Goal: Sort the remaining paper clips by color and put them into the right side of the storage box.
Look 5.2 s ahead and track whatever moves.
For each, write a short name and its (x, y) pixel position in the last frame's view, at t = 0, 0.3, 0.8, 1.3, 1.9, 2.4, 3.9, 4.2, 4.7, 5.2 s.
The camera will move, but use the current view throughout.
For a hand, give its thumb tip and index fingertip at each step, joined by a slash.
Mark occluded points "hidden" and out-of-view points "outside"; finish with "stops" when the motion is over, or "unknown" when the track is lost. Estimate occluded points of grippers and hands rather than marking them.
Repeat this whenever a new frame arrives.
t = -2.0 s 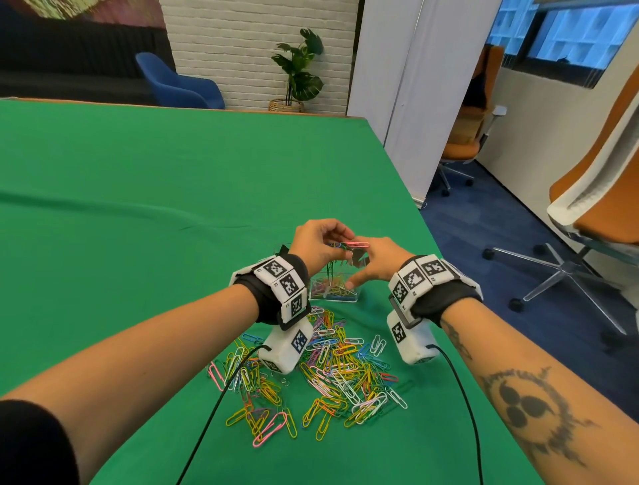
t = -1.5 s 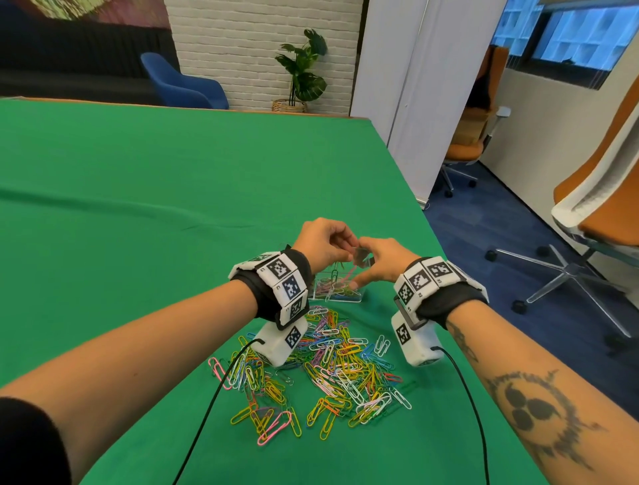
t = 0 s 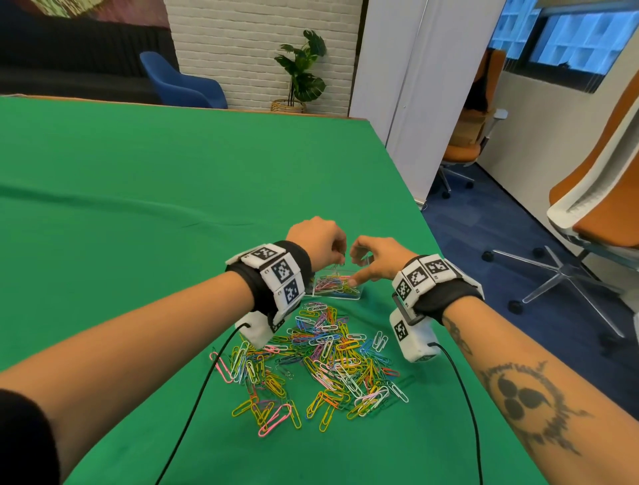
black binder clip: hidden hidden (291, 254) (291, 254) (291, 254) hidden hidden (307, 247) (309, 243) (297, 251)
bunch of colored paper clips: hidden hidden hidden hidden (323, 332) (339, 245) hidden hidden hidden hidden
left hand: (345, 252)/(345, 245) (360, 243)/(352, 241) (261, 387)/(246, 329) (316, 356)/(281, 321) (323, 353)/(321, 327) (342, 260)/(340, 236) (318, 265)/(347, 249) (319, 218)/(329, 192) (304, 217)/(296, 207) (284, 242)/(276, 240)
right hand: (347, 283)/(351, 259) (348, 282)/(352, 259) (348, 281)/(351, 257) (348, 281)/(351, 257) (348, 281)/(351, 257) (348, 282)/(352, 260) (347, 282)/(350, 257) (345, 280)/(348, 243) (314, 239)/(317, 232) (319, 227)/(323, 223)

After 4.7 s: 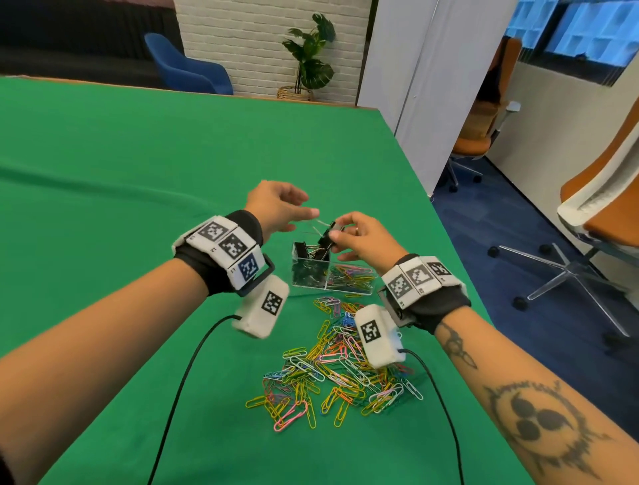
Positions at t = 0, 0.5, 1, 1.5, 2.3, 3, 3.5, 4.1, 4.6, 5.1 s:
black binder clip: (326, 238) (314, 245) (320, 253) stops
bunch of colored paper clips: hidden hidden hidden (344, 327) (370, 226) hidden hidden hidden hidden hidden
left hand: (319, 210)/(311, 199) (298, 235)/(290, 233) (330, 276)/(330, 214) (314, 277)/(313, 242) stops
right hand: (329, 232)/(332, 225) (334, 221)/(338, 217) (372, 278)/(374, 278) (332, 355)/(343, 307) (358, 231)/(362, 225) (348, 248)/(346, 249) (333, 271)/(358, 270) (357, 284)/(363, 282) (337, 306)/(318, 293) (360, 348)/(345, 303)

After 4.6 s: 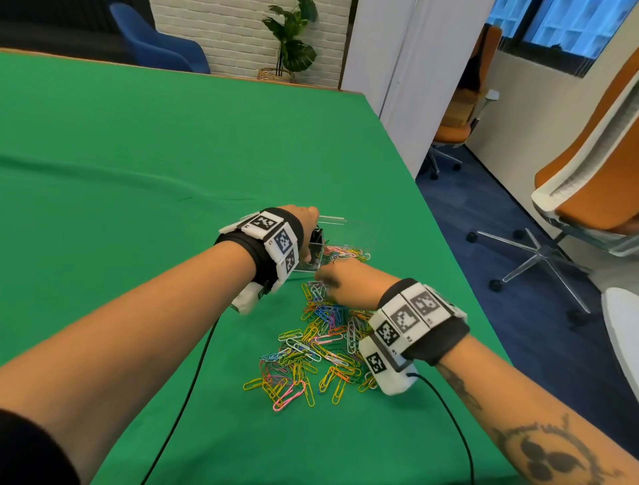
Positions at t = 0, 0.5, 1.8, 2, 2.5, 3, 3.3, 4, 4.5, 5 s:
bunch of colored paper clips: hidden hidden (352, 306) (357, 251) (347, 239) hidden hidden hidden hidden hidden
right hand: (331, 288)/(312, 276) (355, 328)/(338, 285) (349, 318)/(349, 303) (357, 264)/(356, 251) (348, 240)/(344, 225) (342, 238)/(347, 229) (354, 216)/(353, 219) (324, 245)/(339, 251) (357, 334)/(377, 306) (355, 366)/(352, 336)

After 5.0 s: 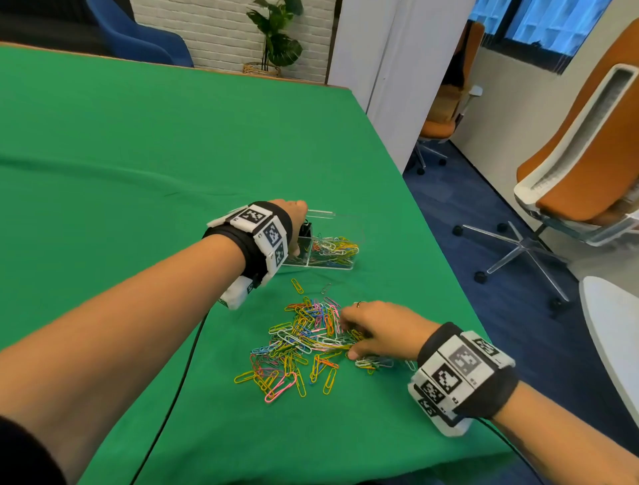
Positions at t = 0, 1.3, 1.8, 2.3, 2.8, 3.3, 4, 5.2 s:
pile of colored paper clips: (302, 346) (314, 347) (298, 358) (296, 357) (300, 348) (298, 348) (309, 347) (309, 347)
bunch of colored paper clips: hidden hidden hidden hidden (336, 319) (341, 313) (348, 303) hidden
right hand: (346, 355)/(342, 327) (357, 235)/(357, 229) (296, 338)/(286, 298) (330, 370)/(325, 305) (331, 337)/(326, 320) (320, 355)/(344, 309) (342, 315)/(340, 307) (340, 240)/(354, 232)

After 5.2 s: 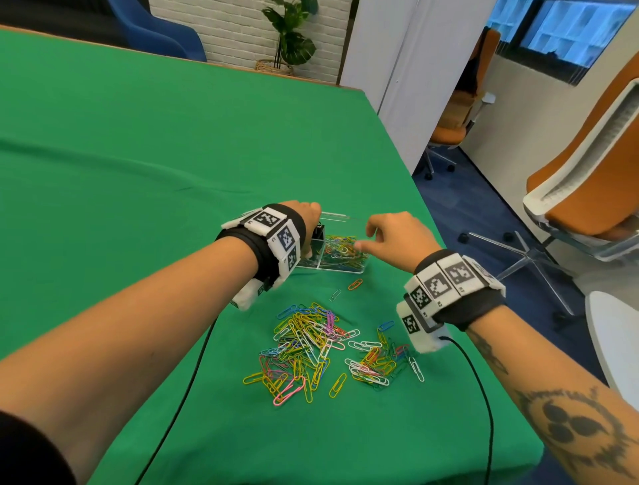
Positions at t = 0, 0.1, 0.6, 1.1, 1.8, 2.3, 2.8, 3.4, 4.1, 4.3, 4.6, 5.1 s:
pile of colored paper clips: (319, 351) (319, 351) (319, 351) (319, 351) (316, 351) (305, 350) (305, 346) (305, 346) (305, 346) (305, 346) (305, 346) (318, 348)
bunch of colored paper clips: (379, 358) (379, 358) (379, 358) (379, 358) (379, 358) (358, 334) (351, 326) (358, 321) hidden hidden hidden hidden
left hand: (308, 255)/(307, 221) (309, 255)/(308, 220) (309, 255)/(307, 219) (310, 254)/(308, 218) (309, 255)/(307, 219) (310, 255)/(306, 219) (309, 255)/(307, 219) (311, 254)/(307, 218) (309, 255)/(307, 218) (306, 258)/(304, 221) (340, 286)/(329, 236) (319, 333)/(317, 309)
right hand: (353, 244)/(367, 236) (351, 256)/(367, 246) (366, 227)/(358, 226) (356, 310)/(339, 311) (382, 394)/(406, 336) (341, 356)/(362, 314) (340, 334)/(355, 318) (352, 330)/(352, 316) (364, 238)/(365, 210) (356, 257)/(356, 219) (358, 261)/(357, 226) (358, 260)/(354, 225)

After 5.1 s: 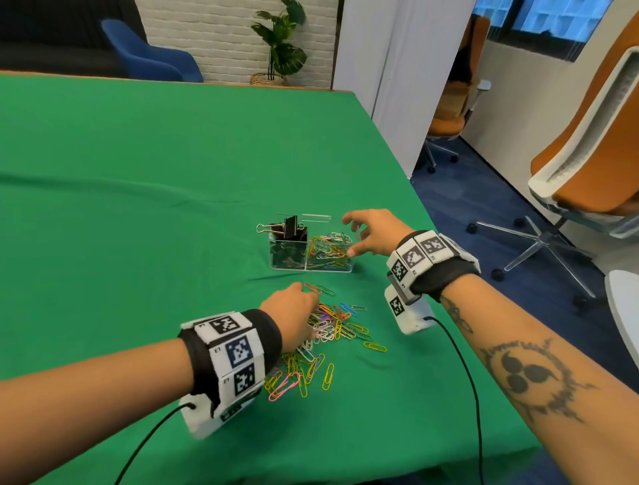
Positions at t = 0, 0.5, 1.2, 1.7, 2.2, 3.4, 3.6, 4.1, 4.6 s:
pile of colored paper clips: (315, 345) (302, 347) (302, 347) (302, 347) (317, 349) (361, 339) (329, 347) stops
bunch of colored paper clips: (316, 319) (328, 236) hidden hidden hidden hidden hidden hidden hidden
bunch of colored paper clips: hidden hidden hidden hidden hidden hidden (333, 321) (338, 233) hidden
left hand: (314, 330)/(311, 306) (334, 243)/(334, 230) (332, 227)/(330, 222) (306, 295)/(297, 279) (331, 306)/(336, 294) (340, 329)/(330, 312) (333, 323)/(327, 312) (337, 236)/(337, 220) (323, 268)/(319, 266)

